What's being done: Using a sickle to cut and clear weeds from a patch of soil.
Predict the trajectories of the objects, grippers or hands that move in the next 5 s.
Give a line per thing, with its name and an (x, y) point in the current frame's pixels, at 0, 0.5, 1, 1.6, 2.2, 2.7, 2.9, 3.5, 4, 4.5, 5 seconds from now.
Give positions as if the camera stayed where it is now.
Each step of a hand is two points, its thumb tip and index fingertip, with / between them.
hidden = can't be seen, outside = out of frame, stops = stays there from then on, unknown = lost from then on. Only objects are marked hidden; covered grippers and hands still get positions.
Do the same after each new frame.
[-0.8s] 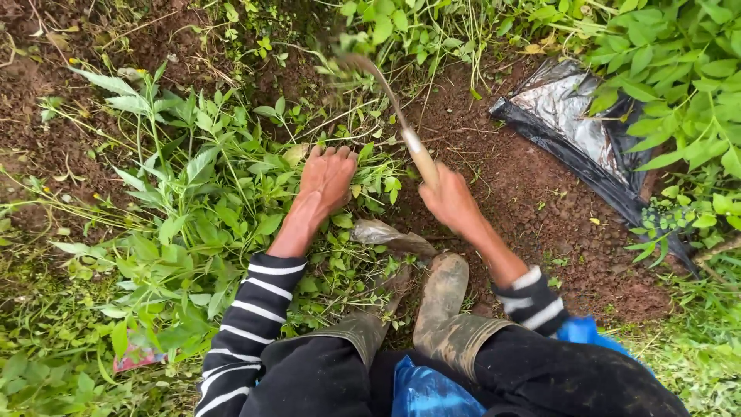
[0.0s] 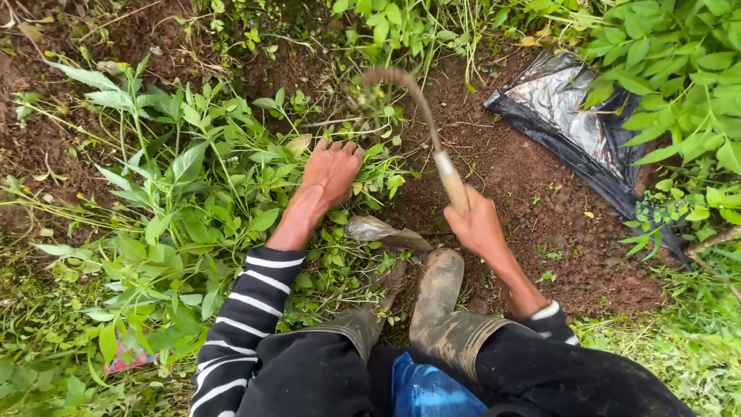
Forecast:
sickle with wooden handle: (440, 153) (438, 175) (429, 155) (433, 161) (436, 120) (421, 155) (458, 133) (427, 183) (499, 160) (493, 156) (437, 156)
bunch of green leafy weeds: (340, 170) (337, 169) (339, 173) (339, 170) (338, 172) (337, 171) (346, 170) (355, 161) (362, 140) (321, 150) (305, 165)
left hand: (342, 167)/(353, 165) (343, 164)/(352, 162) (343, 167)/(354, 164) (341, 173)/(352, 165) (341, 183)/(355, 163) (343, 192)/(354, 164) (349, 187)/(361, 165) (361, 158)/(387, 133) (369, 162)/(388, 127) (339, 142)/(327, 152) (320, 176)/(311, 160)
right hand: (447, 213)/(451, 208) (456, 227)/(461, 215) (430, 209)/(436, 194) (435, 213)/(439, 212) (418, 187)/(419, 185) (430, 212)/(432, 211) (439, 199)/(442, 197) (436, 237)/(440, 234) (471, 212)/(473, 214) (463, 208)/(466, 208) (433, 217)/(436, 212)

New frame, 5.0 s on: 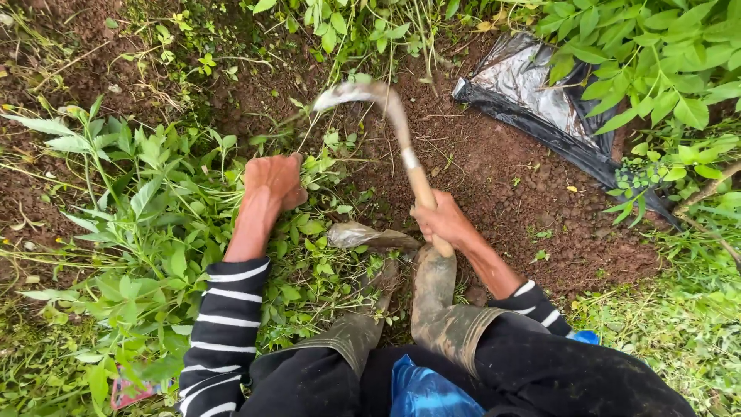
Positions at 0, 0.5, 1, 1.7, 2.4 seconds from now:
sickle with wooden handle: (408, 153) (429, 152) (465, 147) (458, 154) (481, 140)
bunch of green leafy weeds: (281, 180) (280, 178) (293, 172) (306, 151) (297, 166)
left hand: (298, 188)/(287, 173) (296, 192)/(285, 173) (366, 176)/(333, 130) (335, 135)/(326, 124) (317, 163)/(311, 163)
right hand: (412, 214)/(415, 208) (420, 210)/(423, 207) (438, 207)/(439, 202) (435, 214)/(439, 210) (448, 197)/(453, 192)

